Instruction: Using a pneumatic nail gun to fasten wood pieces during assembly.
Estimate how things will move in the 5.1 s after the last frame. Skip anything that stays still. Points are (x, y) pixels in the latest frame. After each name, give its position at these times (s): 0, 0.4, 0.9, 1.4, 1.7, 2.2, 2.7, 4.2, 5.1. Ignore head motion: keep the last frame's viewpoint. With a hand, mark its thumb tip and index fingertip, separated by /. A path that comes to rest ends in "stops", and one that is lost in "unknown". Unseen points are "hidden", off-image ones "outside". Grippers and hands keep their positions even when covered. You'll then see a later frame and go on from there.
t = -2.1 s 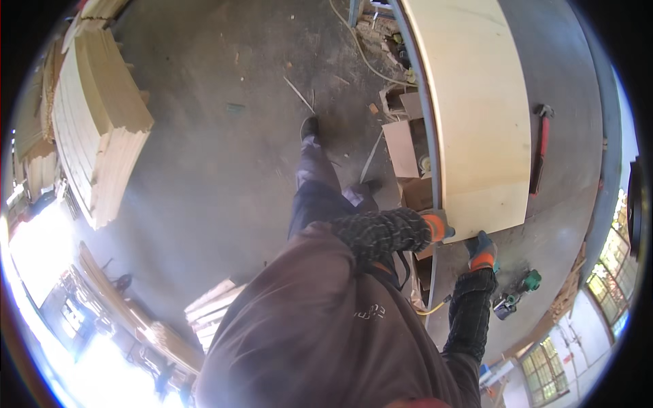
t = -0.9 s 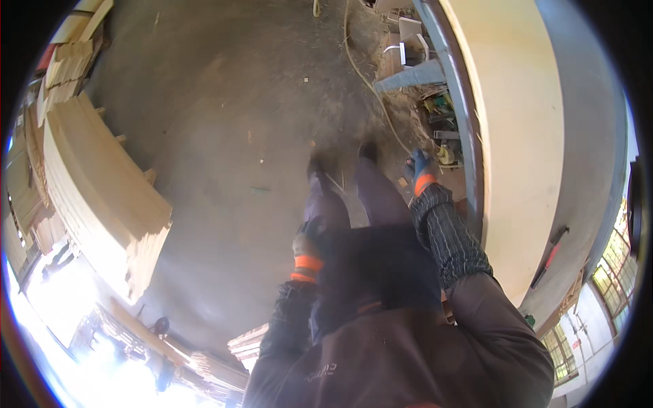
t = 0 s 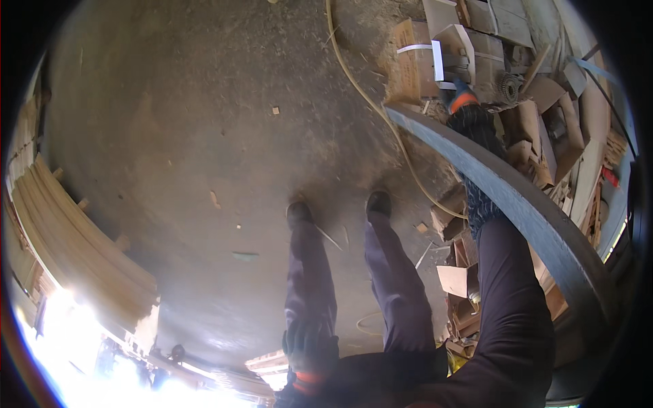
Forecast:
open cardboard staple box: (454, 59) (455, 89) (452, 94) (486, 127) (461, 203) (414, 362) (503, 405) (579, 294) (582, 302)
left hand: (336, 334)/(321, 321) (339, 334)/(324, 320) (337, 331)/(323, 318) (333, 336)/(322, 320) (324, 330)/(313, 312) outside/(386, 402) outside (582, 324)/(585, 320) (563, 343)/(568, 339)
right hand: (458, 76)/(452, 76) (464, 108)/(456, 103) (458, 112)/(447, 104) (483, 167)/(476, 153) (462, 236)/(455, 220) (433, 400)/(434, 381) outside (571, 314)/(568, 313) (576, 314)/(576, 312)

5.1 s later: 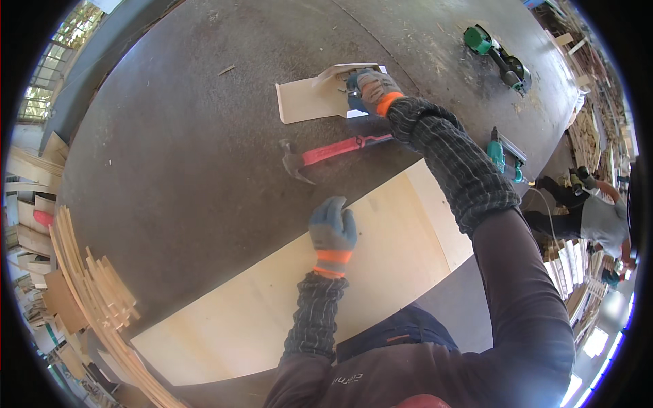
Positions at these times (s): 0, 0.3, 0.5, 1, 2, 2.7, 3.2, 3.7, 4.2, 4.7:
teal pneumatic staple gun: (505, 157) (505, 157) (505, 157) (505, 157) (505, 157) (493, 155) (515, 172) (410, 226) (407, 229) (414, 230)
strip of metal staples: hidden hidden hidden (350, 83) (434, 213) hidden hidden hidden (453, 349) (416, 312)
yellow air hose: (522, 182) (522, 182) (522, 182) (522, 182) (522, 182) (522, 180) (522, 178) (503, 191) (480, 206) (499, 226)
left hand: (350, 209)/(345, 199) (350, 209)/(344, 198) (349, 208)/(344, 198) (350, 209)/(344, 199) (426, 218)/(430, 205) (489, 253)/(493, 250) (471, 308)/(479, 306) (433, 361)/(437, 355) (442, 355)/(443, 346) (420, 313)/(421, 304)
right hand: (356, 95)/(357, 85) (356, 105)/(360, 95) (351, 101)/(358, 94) (367, 85)/(367, 89) (442, 217)/(434, 223) (499, 167)/(497, 144) (526, 172)/(519, 174) (411, 220)/(406, 225) (427, 225)/(414, 210) (442, 258)/(432, 236)

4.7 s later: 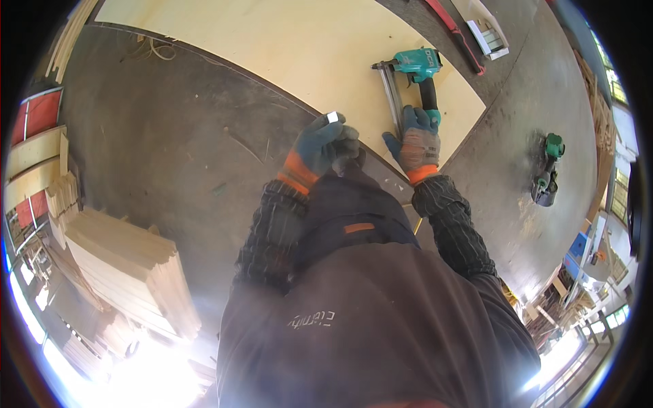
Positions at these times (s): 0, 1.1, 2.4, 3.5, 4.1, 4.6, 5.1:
teal pneumatic staple gun: (410, 87) (407, 88) (411, 92) (447, 115) (413, 77) (417, 103) (431, 117)
strip of metal staples: (333, 118) (345, 87) (378, 87) hidden hidden hidden hidden
yellow air hose: (418, 222) (417, 212) (421, 262) (453, 229) (453, 229) hidden hidden
left hand: (335, 123)/(345, 120) (359, 91)/(360, 96) (397, 93)/(388, 98) (437, 114)/(427, 123) (405, 77)/(395, 92) (419, 107)/(405, 114) (429, 132)/(420, 135)
right hand: (392, 135)/(412, 109) (413, 151)/(432, 122) (398, 150)/(412, 137) (426, 240)/(438, 236) (423, 210)/(440, 205) (387, 157)/(416, 136) (409, 175)/(418, 143)

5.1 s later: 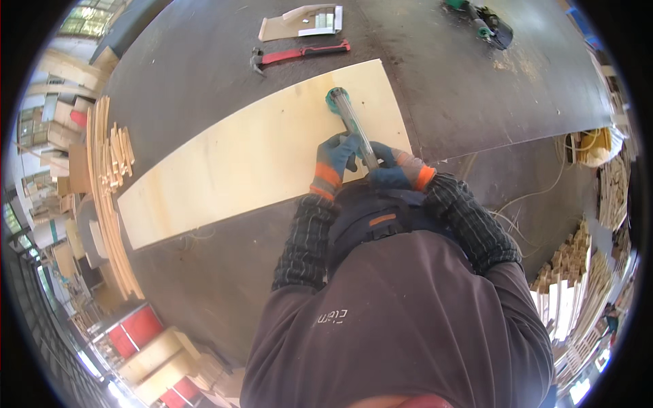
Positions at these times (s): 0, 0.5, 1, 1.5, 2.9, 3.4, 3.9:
teal pneumatic staple gun: (350, 124) (343, 130) (348, 120) (339, 141) (335, 139) stops
left hand: (357, 136)/(361, 141) (361, 121)/(365, 128) (363, 113)/(363, 117) (366, 159)/(363, 158) (361, 179)/(353, 175) (357, 180)/(351, 178) (360, 225)/(355, 221)
right hand: (375, 175)/(364, 148) (372, 159)/(364, 147) (372, 147)/(366, 140) (369, 163)/(360, 161) (351, 146)/(348, 153) (346, 146)/(347, 157) (351, 153)/(346, 153)

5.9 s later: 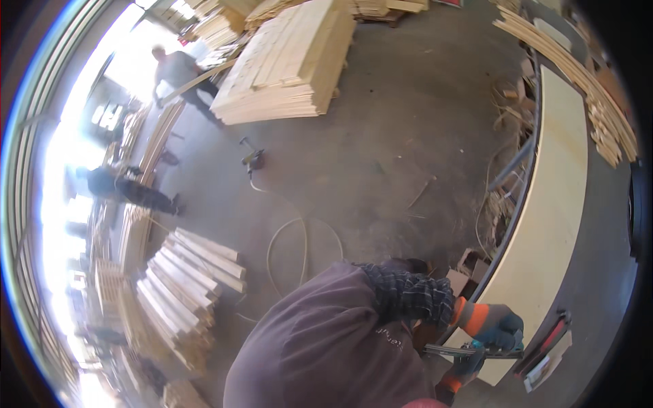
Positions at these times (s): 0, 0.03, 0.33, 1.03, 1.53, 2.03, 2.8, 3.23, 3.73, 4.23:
teal pneumatic staple gun: (486, 352) (484, 352) (489, 351) (518, 314) (479, 363) (479, 363) (479, 363) hidden hidden hidden
left hand: (509, 344)/(509, 343) (509, 345)/(508, 344) (485, 337)/(487, 335) (479, 297)/(483, 291) (465, 300)/(465, 295) (468, 314)/(471, 310) (464, 306)/(480, 302) (314, 322)/(313, 311) (296, 381)/(293, 377) outside
right hand: (485, 351)/(484, 344) (485, 349)/(484, 344) (492, 335)/(489, 333) (507, 311)/(521, 309) (454, 312)/(458, 302) (477, 313)/(473, 304) (470, 318)/(477, 308) (450, 296)/(454, 288) (379, 293)/(382, 285) (280, 314)/(277, 309)

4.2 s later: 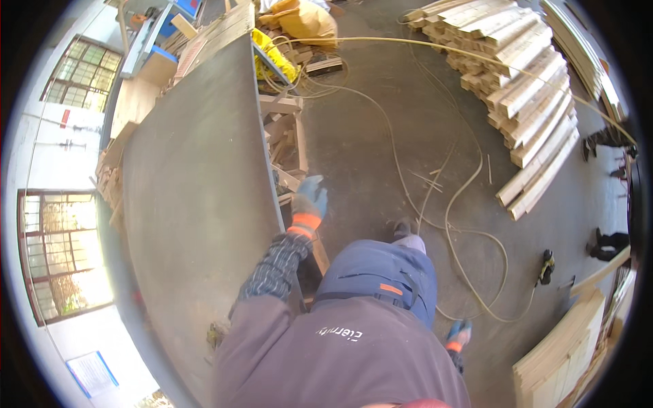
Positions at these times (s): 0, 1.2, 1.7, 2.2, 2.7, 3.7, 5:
yellow air hose: (418, 43) (287, 56) (306, 47) (314, 29) (316, 42) stops
pale beige air hose: (386, 117) (386, 117) (386, 117) (386, 117) (386, 117) (358, 117) (325, 120)
left hand: (326, 192)/(322, 179) (254, 98)/(238, 90) (253, 98)/(237, 91) (251, 90)/(237, 87) (235, 65)/(221, 62) (242, 64)/(225, 74) (291, 118)/(294, 123)
right hand: (462, 323)/(467, 318) (286, 56)/(290, 56) (321, 39)/(323, 44) (326, 20)/(329, 22) (310, 60)/(305, 58) (350, 71)/(353, 71) (291, 110)/(289, 112)

